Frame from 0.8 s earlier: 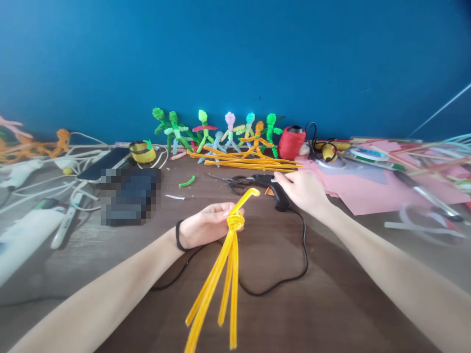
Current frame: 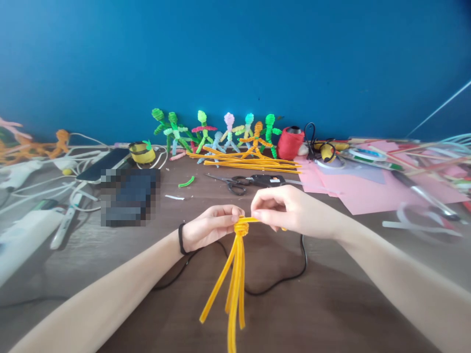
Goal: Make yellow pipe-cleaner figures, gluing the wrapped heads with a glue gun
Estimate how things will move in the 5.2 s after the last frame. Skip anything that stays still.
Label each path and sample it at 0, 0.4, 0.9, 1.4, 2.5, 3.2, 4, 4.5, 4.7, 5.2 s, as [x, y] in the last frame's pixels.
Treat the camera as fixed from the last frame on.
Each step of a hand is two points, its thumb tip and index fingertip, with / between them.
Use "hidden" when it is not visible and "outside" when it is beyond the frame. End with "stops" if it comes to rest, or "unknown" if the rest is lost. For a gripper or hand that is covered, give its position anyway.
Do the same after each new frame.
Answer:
yellow pipe-cleaner figure with wrapped head: [239, 242] [237, 240] [236, 242] [236, 245] [238, 222] [242, 218] [240, 218] [238, 218] [238, 218] [240, 222]
left hand: [241, 219]/[241, 221] [237, 217]/[238, 218] [237, 219]/[238, 222] [236, 224]/[236, 224] [236, 201]/[234, 203] [242, 205]/[239, 201] [248, 215]/[238, 203] [244, 209]/[237, 202] [245, 209]/[238, 202] [245, 212]/[241, 201]
right hand: [257, 219]/[258, 223] [251, 216]/[256, 218] [251, 219]/[255, 222] [247, 222]/[244, 223] [249, 205]/[244, 206] [251, 200]/[246, 203] [250, 200]/[245, 202] [249, 200]/[245, 202] [250, 200]/[247, 202] [250, 205]/[253, 199]

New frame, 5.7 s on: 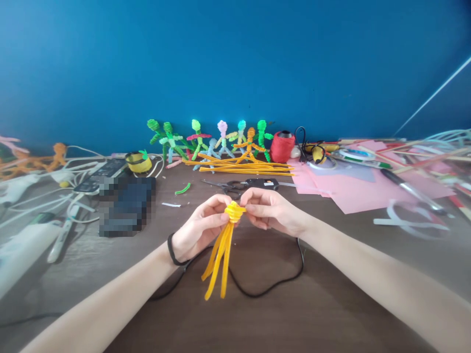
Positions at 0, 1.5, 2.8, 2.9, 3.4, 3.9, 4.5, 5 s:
yellow pipe-cleaner figure with wrapped head: [230, 227] [224, 233] [218, 226] [218, 226] [218, 224] [222, 228] [217, 225] [218, 223]
black hot glue gun: [264, 183] [264, 183] [264, 186] [263, 187] [262, 175] [259, 177] [257, 184] [255, 190]
left hand: [231, 216]/[232, 205] [230, 218]/[231, 214] [221, 207]/[225, 206] [220, 206]/[225, 206] [219, 205]/[224, 204] [224, 207]/[228, 208] [219, 207]/[224, 204] [217, 203]/[223, 202]
right hand: [246, 209]/[244, 208] [240, 215]/[244, 214] [260, 196]/[279, 203] [260, 194]/[276, 202] [261, 180]/[260, 186] [261, 187]/[251, 194] [265, 196]/[261, 196] [262, 203]/[263, 209]

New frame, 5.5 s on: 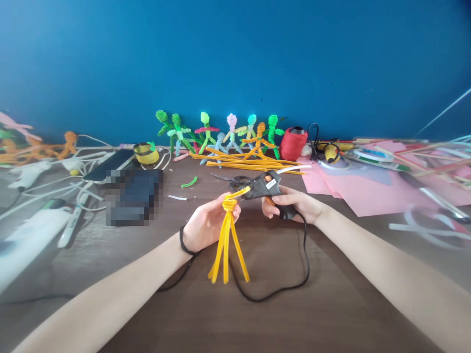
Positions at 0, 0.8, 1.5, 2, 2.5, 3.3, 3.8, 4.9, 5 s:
yellow pipe-cleaner figure with wrapped head: [228, 219] [228, 219] [228, 219] [227, 218] [226, 217] [231, 221] [234, 224] [236, 227] [237, 227]
black hot glue gun: [266, 186] [267, 187] [267, 187] [269, 181] [279, 171] stops
left hand: [226, 197]/[234, 199] [227, 198]/[235, 200] [227, 198]/[235, 200] [226, 197]/[232, 200] [227, 198]/[233, 199] [230, 201]/[235, 200] [234, 202]/[238, 202] [241, 206]/[243, 205] [241, 204]/[241, 204]
right hand: [272, 200]/[272, 205] [272, 203]/[271, 204] [272, 202]/[271, 203] [272, 191]/[269, 192] [281, 169]/[278, 185] [263, 182]/[263, 196] [251, 205]/[254, 207] [250, 210]/[251, 209] [250, 209]/[251, 208]

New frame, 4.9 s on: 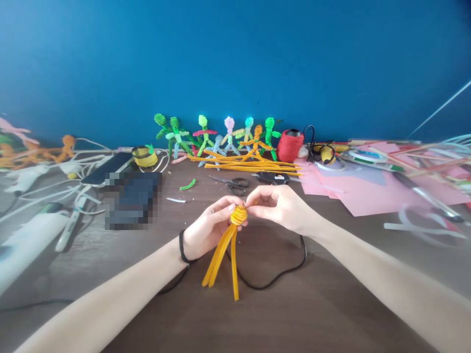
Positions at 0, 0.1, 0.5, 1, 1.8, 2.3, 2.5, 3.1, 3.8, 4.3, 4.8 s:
yellow pipe-cleaner figure with wrapped head: [233, 228] [234, 228] [236, 227] [238, 220] [234, 221] [234, 221] [234, 217] [235, 209] [229, 218] [232, 225] [233, 226]
left hand: [238, 208]/[240, 207] [238, 206]/[238, 206] [238, 204]/[237, 208] [248, 219]/[239, 204] [243, 210]/[243, 202] [245, 212]/[244, 200] [243, 208]/[247, 197] [245, 211]/[248, 198] [239, 200]/[244, 198] [240, 205]/[249, 208] [240, 207]/[241, 213]
right hand: [247, 212]/[248, 211] [247, 211]/[248, 210] [250, 210]/[251, 209] [250, 206]/[253, 206] [252, 207]/[256, 207] [252, 207]/[255, 207] [252, 207]/[256, 208] [249, 210]/[254, 210] [250, 211]/[249, 212] [251, 202]/[250, 211] [249, 202]/[248, 214]

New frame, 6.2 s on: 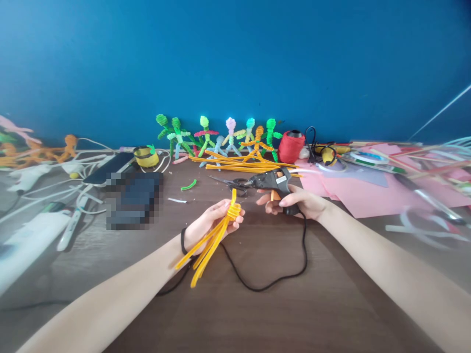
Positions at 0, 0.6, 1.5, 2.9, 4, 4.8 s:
black hot glue gun: [276, 181] [270, 192] [268, 194] [268, 194] [269, 195] [279, 172]
right hand: [283, 205]/[268, 195] [278, 214]/[281, 218] [275, 215]/[282, 219] [276, 216]/[280, 219] [277, 218]/[264, 215] [280, 177]/[277, 188]

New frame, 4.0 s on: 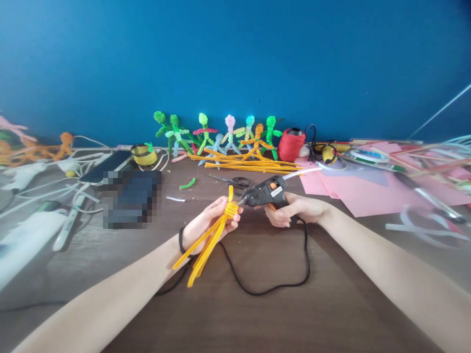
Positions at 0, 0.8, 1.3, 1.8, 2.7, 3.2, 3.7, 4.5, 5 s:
yellow pipe-cleaner figure with wrapped head: [223, 219] [222, 218] [223, 219] [229, 225] [231, 226] [234, 232] [232, 229] [234, 233] [236, 231]
black hot glue gun: [269, 193] [280, 170] [271, 181] [266, 183] stops
left hand: [230, 204]/[229, 205] [228, 204]/[228, 203] [228, 204]/[228, 206] [237, 208]/[233, 212] [240, 209]/[232, 213] [245, 216]/[237, 216] [241, 212]/[236, 215] [246, 217]/[239, 218] [247, 217]/[240, 217]
right hand: [277, 217]/[264, 214] [280, 175]/[277, 187] [269, 186]/[282, 199] [260, 185]/[259, 190] [254, 215]/[260, 223] [255, 219]/[263, 227] [255, 216]/[261, 221] [258, 215]/[260, 226] [256, 214]/[257, 223]

